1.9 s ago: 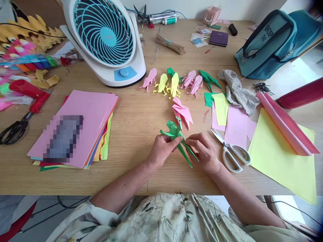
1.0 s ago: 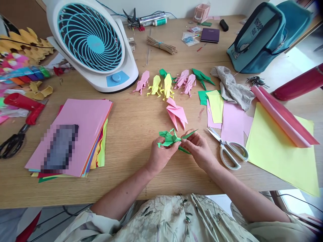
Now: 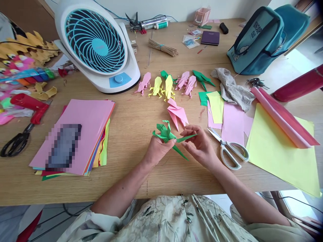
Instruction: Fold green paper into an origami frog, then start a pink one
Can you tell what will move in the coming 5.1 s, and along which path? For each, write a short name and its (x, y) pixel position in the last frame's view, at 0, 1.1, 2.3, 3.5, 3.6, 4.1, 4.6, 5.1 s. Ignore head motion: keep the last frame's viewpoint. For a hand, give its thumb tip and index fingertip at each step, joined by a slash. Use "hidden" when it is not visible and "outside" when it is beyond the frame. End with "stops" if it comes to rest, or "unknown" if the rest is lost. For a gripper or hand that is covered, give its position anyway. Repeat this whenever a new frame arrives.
green origami frog: (168, 134) (168, 134) (189, 134) stops
left hand: (176, 140)/(173, 143) (177, 142)/(174, 143) (181, 147)/(178, 145) (181, 146)/(182, 148) (182, 145)/(181, 147) (182, 142)/(176, 144) (180, 141)/(176, 136) (183, 143)/(179, 145)
right hand: (183, 143)/(185, 130) (182, 146)/(181, 141) (183, 141)/(186, 141) (184, 139)/(185, 142) (184, 139)/(185, 142) (182, 143)/(185, 140) (182, 144)/(182, 140) (183, 145)/(181, 141)

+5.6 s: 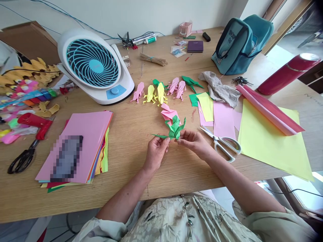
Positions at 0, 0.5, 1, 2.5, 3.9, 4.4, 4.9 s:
green origami frog: (175, 129) (178, 135) (173, 134) (163, 130) (163, 131) (162, 132) (161, 132)
left hand: (171, 138)/(168, 140) (174, 144)/(170, 142) (174, 143)/(171, 143) (172, 139)/(167, 140) (173, 141)/(168, 141) stops
right hand: (177, 143)/(177, 139) (178, 145)/(180, 145) (176, 145)/(178, 144) (176, 145)/(179, 146) (180, 143)/(175, 144) (181, 140)/(178, 141) (178, 140)/(176, 140)

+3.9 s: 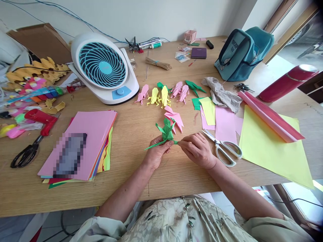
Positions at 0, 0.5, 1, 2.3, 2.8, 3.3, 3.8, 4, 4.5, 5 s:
green origami frog: (167, 132) (166, 133) (165, 133) (164, 134) (161, 134) (160, 135) (158, 136) (160, 137) (162, 139) (160, 140)
right hand: (183, 144)/(178, 145) (184, 141)/(181, 142) (181, 142)/(179, 141) (176, 145)/(179, 152) (175, 146)/(177, 151) (180, 148)/(175, 149) (180, 145)/(179, 146) (179, 143)/(181, 144) (179, 143)/(180, 141) (177, 143)/(181, 138)

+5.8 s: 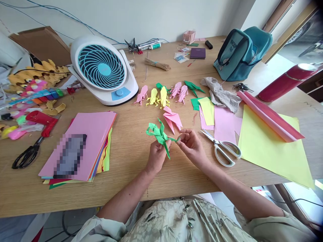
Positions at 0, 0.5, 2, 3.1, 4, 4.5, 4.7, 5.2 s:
green origami frog: (159, 134) (163, 134) (177, 135) (180, 134) (182, 135) (183, 134) (185, 132) (179, 139)
left hand: (172, 141)/(171, 145) (174, 142)/(176, 144) (182, 147)/(178, 156) (175, 143)/(171, 143) (175, 142)/(174, 144) (174, 142)/(174, 142) (176, 147)/(178, 140) (176, 153)/(180, 153)
right hand: (178, 141)/(181, 134) (177, 142)/(182, 137) (176, 145)/(177, 147) (175, 146)/(177, 144) (176, 146)/(175, 146) (176, 145)/(180, 147) (179, 143)/(182, 146) (180, 153)/(180, 148)

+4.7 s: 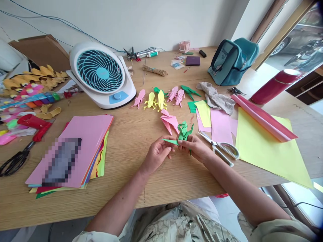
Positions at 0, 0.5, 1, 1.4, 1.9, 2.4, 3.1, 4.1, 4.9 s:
green origami frog: (183, 133) (177, 141) (178, 139) (178, 137) (183, 134) (182, 135) (179, 134) (183, 141) (186, 137)
left hand: (174, 148)/(176, 141) (174, 155)/(178, 154) (172, 155)/(177, 154) (170, 150)/(175, 149) (169, 146)/(173, 140) (169, 146)/(173, 145) (170, 147)/(172, 152) (173, 149)/(167, 157) (171, 151)/(175, 153)
right hand: (177, 144)/(181, 147) (179, 154)/(178, 150) (177, 152)/(179, 150) (176, 149)/(179, 148) (175, 143)/(181, 144) (177, 145)/(178, 145) (177, 143)/(177, 146) (173, 152)/(173, 149) (176, 148)/(178, 143)

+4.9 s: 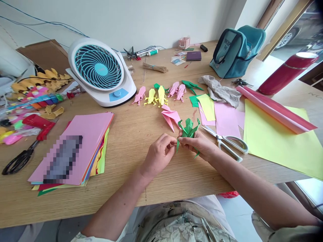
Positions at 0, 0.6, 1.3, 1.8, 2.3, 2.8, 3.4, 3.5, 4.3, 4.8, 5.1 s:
green origami frog: (188, 130) (187, 132) (188, 131) (187, 132) (185, 132) (183, 134) (181, 136) (181, 135) (177, 138) (175, 135) (174, 136)
left hand: (173, 145)/(176, 147) (175, 147)/(178, 149) (175, 143)/(172, 146) (174, 140)/(171, 134) (170, 140)/(173, 133) (172, 141)/(173, 137) (171, 140)/(173, 132) (169, 138)/(173, 132) (177, 141)/(173, 139) (173, 141)/(171, 137) (170, 141)/(170, 137)
right hand: (178, 141)/(179, 137) (177, 144)/(178, 138) (176, 139)/(179, 138) (174, 140)/(178, 140) (177, 136)/(174, 137) (183, 128)/(174, 136) (180, 132)/(172, 136) (179, 132)/(172, 136) (175, 138)/(174, 143) (175, 141)/(169, 142) (178, 145)/(170, 137)

